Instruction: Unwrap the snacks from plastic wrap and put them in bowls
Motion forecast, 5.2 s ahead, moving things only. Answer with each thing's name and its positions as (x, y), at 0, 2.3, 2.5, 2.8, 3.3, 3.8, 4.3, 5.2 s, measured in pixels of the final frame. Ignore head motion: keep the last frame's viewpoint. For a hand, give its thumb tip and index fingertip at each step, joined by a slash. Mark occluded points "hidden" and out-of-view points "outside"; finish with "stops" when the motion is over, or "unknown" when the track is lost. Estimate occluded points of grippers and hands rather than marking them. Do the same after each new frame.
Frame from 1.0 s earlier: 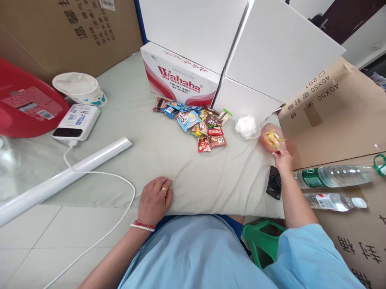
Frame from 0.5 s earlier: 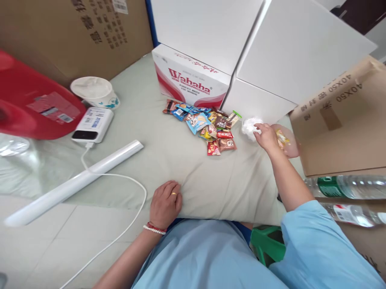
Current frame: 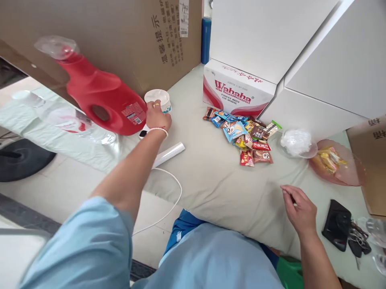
white paper bowl with teal pattern: (158, 100) (244, 179) (248, 182) (255, 193) (381, 165) (353, 137) stops
clear plastic wrap sheet: hidden hidden hidden (300, 144) (300, 144) (302, 143) (284, 164) (241, 214)
left hand: (168, 107)/(161, 107) (237, 196)/(242, 197) (241, 200)/(246, 202) (254, 208)/(259, 212) (228, 201)/(230, 200) (212, 196)/(214, 194) (212, 198)/(215, 197) (234, 206)/(233, 204)
right hand: (286, 192)/(281, 188) (286, 143)/(289, 141) unknown

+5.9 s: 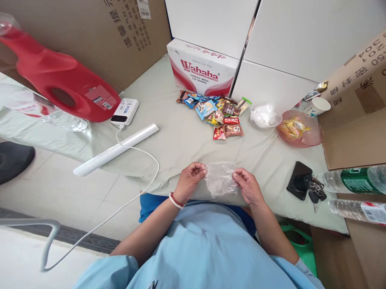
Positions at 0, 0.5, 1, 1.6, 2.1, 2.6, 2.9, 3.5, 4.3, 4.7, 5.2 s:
clear plastic wrap sheet: (221, 178) (222, 176) (219, 174) (211, 171) (203, 174) (220, 177) (209, 167) (211, 170) (205, 167) (203, 162) (208, 163)
left hand: (208, 171)/(204, 169) (216, 188)/(219, 170) (199, 180)/(201, 182) (188, 186)/(196, 186) (201, 176)/(193, 153) (212, 166)/(213, 155) (187, 149)/(187, 151) (192, 166)/(199, 164) (187, 165)/(186, 152) (198, 157)/(200, 147) (198, 160)/(202, 148)
right hand: (232, 174)/(233, 176) (231, 171)/(232, 176) (236, 181)/(236, 180) (216, 172)/(211, 163) (216, 178)/(207, 178) (230, 202)/(223, 199) (240, 191)/(231, 186) (234, 183)/(226, 181) (229, 150)/(229, 150) (223, 171)/(222, 160) (243, 152)/(239, 144)

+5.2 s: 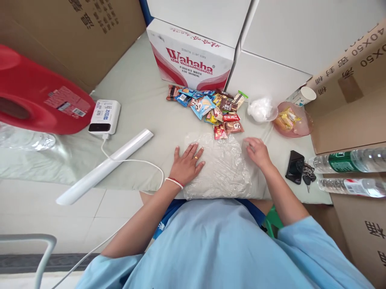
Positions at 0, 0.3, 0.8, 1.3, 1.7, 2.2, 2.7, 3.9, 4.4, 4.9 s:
clear plastic wrap sheet: (218, 166) (216, 166) (216, 166) (216, 166) (216, 166) (216, 166) (216, 166) (212, 154) (211, 153) (209, 162)
reddish-brown snack packet: (233, 127) (234, 123) (215, 164) stops
light blue snack packet: hidden hidden (235, 126) (232, 125) (243, 144) (213, 165) (213, 162) (217, 161) (217, 161) (215, 157)
left hand: (204, 162)/(205, 149) (204, 162)/(204, 149) (203, 162)/(205, 149) (203, 160)/(204, 148) (202, 161)/(205, 149) (202, 161)/(205, 149) (199, 160)/(200, 146) (172, 152)/(172, 146) (214, 164)/(216, 158) (211, 165)/(214, 163)
right hand: (246, 148)/(241, 140) (242, 125)/(238, 120) (223, 158)/(219, 158) (234, 129)/(234, 122) (249, 144)/(247, 150) (217, 169)/(215, 157) (215, 171)/(209, 160) (239, 152)/(238, 154) (213, 132)/(212, 133) (215, 170)/(216, 172)

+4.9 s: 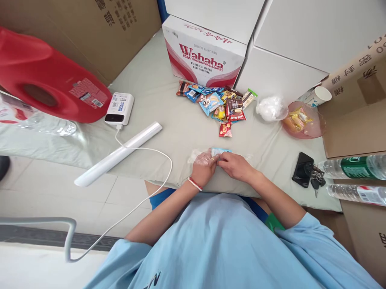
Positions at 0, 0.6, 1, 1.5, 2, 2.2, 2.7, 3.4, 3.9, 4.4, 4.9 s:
clear plastic wrap sheet: (214, 157) (220, 158) (228, 156) (223, 157) (215, 153) (214, 154) (231, 164) (311, 127) (305, 128) (307, 127) (309, 127)
reddish-brown snack packet: (219, 161) (219, 160) (218, 159) (217, 157) (214, 154) (213, 155) (229, 164) (310, 128) (304, 129) (306, 129) (309, 129)
light blue snack packet: (220, 153) (221, 156) (225, 152) (219, 154) (214, 152) (214, 153) (240, 161) (314, 120) hidden hidden hidden
clear plastic wrap sheet: hidden hidden hidden hidden hidden hidden hidden (268, 107) (268, 107) (267, 108) (235, 158)
left hand: (216, 160)/(219, 159) (202, 156)/(197, 152) (216, 155)/(219, 155) (221, 168)/(225, 159) (213, 171)/(220, 166) (204, 159)/(204, 156) (237, 181)/(244, 175) (204, 171)/(209, 168) (204, 172)/(209, 167) (204, 172)/(209, 168) (213, 165)/(213, 171)
right hand: (219, 165)/(220, 168) (217, 169)/(214, 165) (218, 171)/(212, 164) (240, 160)/(241, 159) (216, 150)/(214, 150) (217, 150)/(215, 152) (238, 163)/(235, 163) (311, 121)/(311, 120) (311, 116)/(313, 114) (273, 108)/(273, 108) (241, 162)/(241, 162)

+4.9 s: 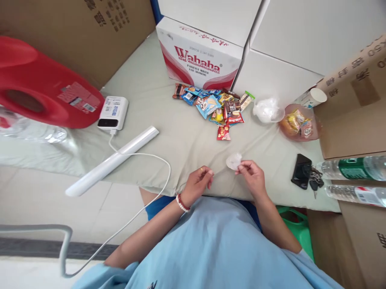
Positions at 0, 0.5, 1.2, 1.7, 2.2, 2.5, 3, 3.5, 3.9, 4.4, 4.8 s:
clear plastic wrap sheet: (234, 161) (214, 174) (219, 174) (222, 177) (217, 178) (221, 174) (219, 173) (216, 179) (219, 182) (223, 181) (218, 173)
left hand: (212, 170)/(212, 176) (212, 172)/(214, 180) (208, 179)/(203, 177) (213, 172)/(211, 175) (206, 165)/(201, 166) (207, 171)/(205, 170) (206, 174)/(204, 168) (208, 174)/(203, 166) (219, 176)/(212, 166) (220, 177)/(213, 167) (195, 164)/(187, 156)
right hand: (240, 166)/(240, 166) (219, 183)/(215, 177) (231, 169)/(234, 169) (232, 169)/(233, 169) (232, 171)/(230, 172) (235, 168)/(234, 170) (233, 166)/(232, 165) (222, 170)/(222, 172) (222, 176)/(221, 177) (229, 171)/(230, 173) (247, 170)/(247, 173)

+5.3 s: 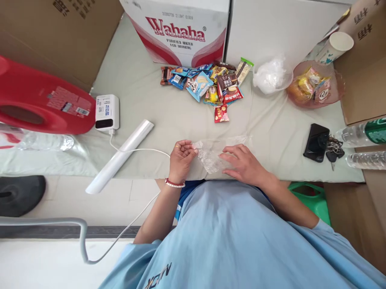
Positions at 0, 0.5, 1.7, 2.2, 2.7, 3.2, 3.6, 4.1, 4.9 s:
clear plastic wrap sheet: (220, 154) (220, 151) (234, 146) (212, 154) (212, 157) (218, 154) (222, 150) (220, 147) (229, 158)
left hand: (198, 150)/(190, 143) (196, 150)/(188, 144) (219, 155)/(219, 158) (185, 137)/(182, 143) (177, 136)/(178, 142) (186, 136)/(188, 141) (193, 140)/(196, 134) (203, 152)/(206, 148) (204, 163)/(209, 158)
right hand: (225, 168)/(221, 159) (229, 163)/(224, 159) (220, 160)/(221, 158) (240, 142)/(242, 144) (246, 144)/(249, 144) (237, 129)/(240, 131) (242, 122)/(243, 124) (228, 177)/(226, 177) (247, 160)/(244, 164)

